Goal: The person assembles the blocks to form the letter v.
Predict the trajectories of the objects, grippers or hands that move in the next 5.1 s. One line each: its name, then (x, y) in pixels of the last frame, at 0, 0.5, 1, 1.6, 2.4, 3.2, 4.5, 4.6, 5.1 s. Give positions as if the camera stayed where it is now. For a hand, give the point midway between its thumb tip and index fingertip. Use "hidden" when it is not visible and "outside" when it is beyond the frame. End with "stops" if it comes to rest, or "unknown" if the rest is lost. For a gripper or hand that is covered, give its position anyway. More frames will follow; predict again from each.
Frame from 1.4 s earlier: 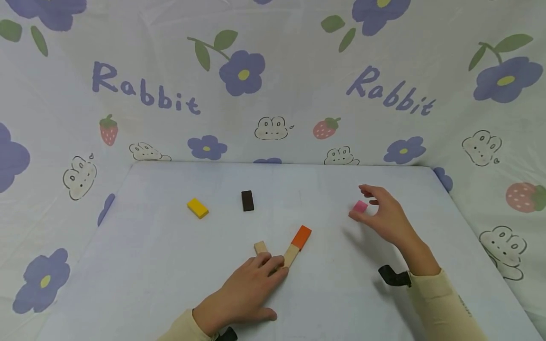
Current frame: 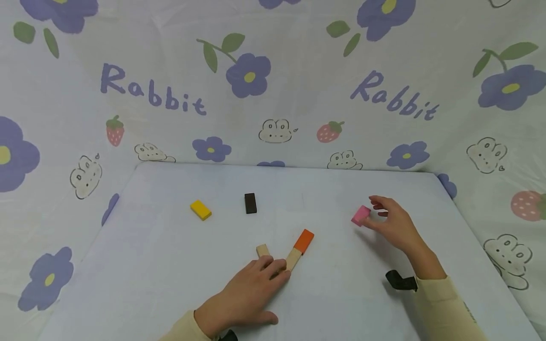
pink block: (361, 215) (361, 215) (361, 215) (361, 214) (360, 215) (358, 210) (343, 207) stops
right hand: (362, 206) (362, 207) (361, 209) (360, 211) (361, 211) (357, 207) (344, 204) stops

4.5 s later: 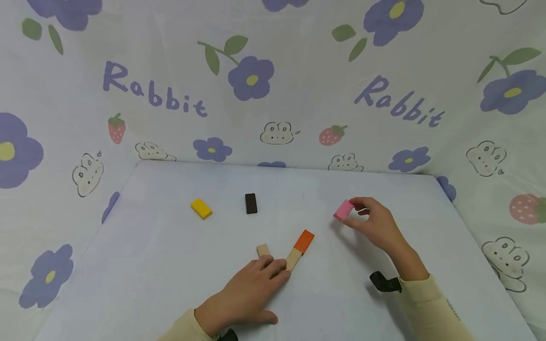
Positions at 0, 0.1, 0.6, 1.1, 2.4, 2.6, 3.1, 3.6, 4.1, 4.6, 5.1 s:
pink block: (344, 210) (343, 210) (340, 211) (335, 211) (323, 215) (323, 216) (319, 221) (318, 222) stops
right hand: (345, 206) (345, 206) (341, 208) (336, 208) (326, 212) (325, 213) (322, 216) (321, 218) stops

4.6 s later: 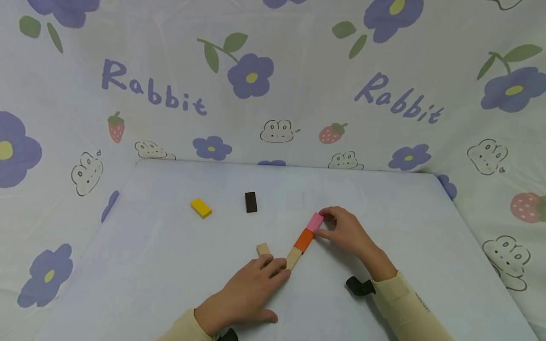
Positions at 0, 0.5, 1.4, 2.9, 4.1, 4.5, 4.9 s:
left hand: (289, 285) (289, 285) (291, 277) (261, 219) (256, 199) stops
right hand: (319, 218) (318, 218) (319, 214) (314, 222) (283, 260) (280, 268) (279, 269)

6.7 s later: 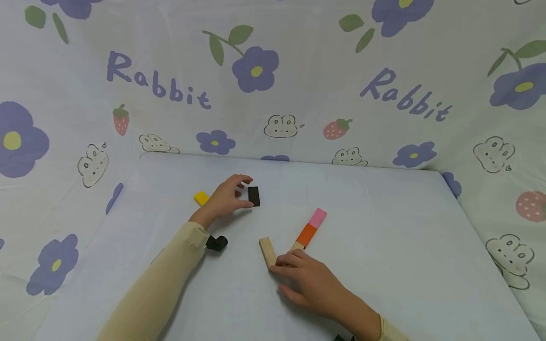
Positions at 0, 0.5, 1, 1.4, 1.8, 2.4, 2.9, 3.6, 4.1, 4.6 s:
dark brown block: (253, 196) (253, 196) (254, 195) (254, 196) (254, 196) (256, 196) (256, 199) (254, 203) (254, 208) (255, 212)
left hand: (259, 190) (259, 192) (260, 193) (260, 193) (260, 193) (261, 194) (261, 196) (260, 200) (259, 205) (260, 209)

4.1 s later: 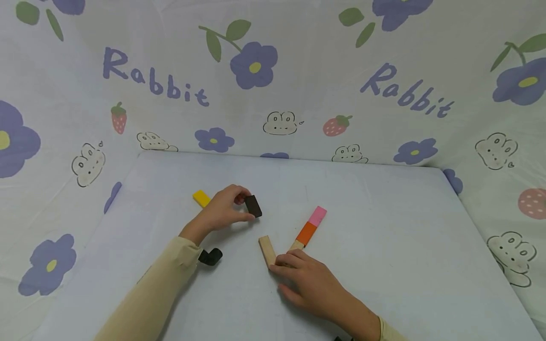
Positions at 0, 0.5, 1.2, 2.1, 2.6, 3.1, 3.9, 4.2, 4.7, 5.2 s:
dark brown block: (253, 207) (255, 210) (256, 214) (258, 221) (259, 224) stops
left hand: (259, 203) (260, 207) (262, 210) (264, 217) (265, 219) (265, 221) (264, 222) (265, 222) (258, 211) (243, 195)

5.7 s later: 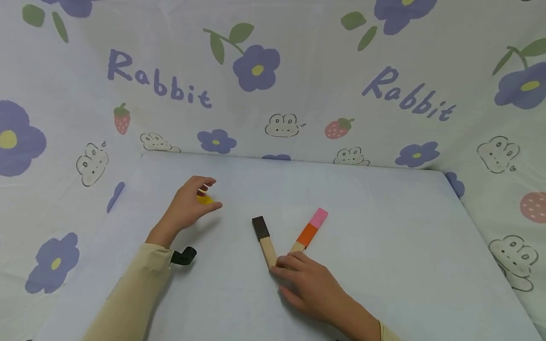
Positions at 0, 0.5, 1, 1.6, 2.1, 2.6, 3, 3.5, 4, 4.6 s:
yellow block: (206, 200) (206, 200) (206, 200) (206, 200) (205, 199) (205, 200) (205, 200) (209, 197) (214, 196) (224, 193)
left hand: (228, 191) (220, 189) (218, 192) (217, 195) (217, 197) (216, 197) (217, 198) (221, 196) (225, 194) (233, 191)

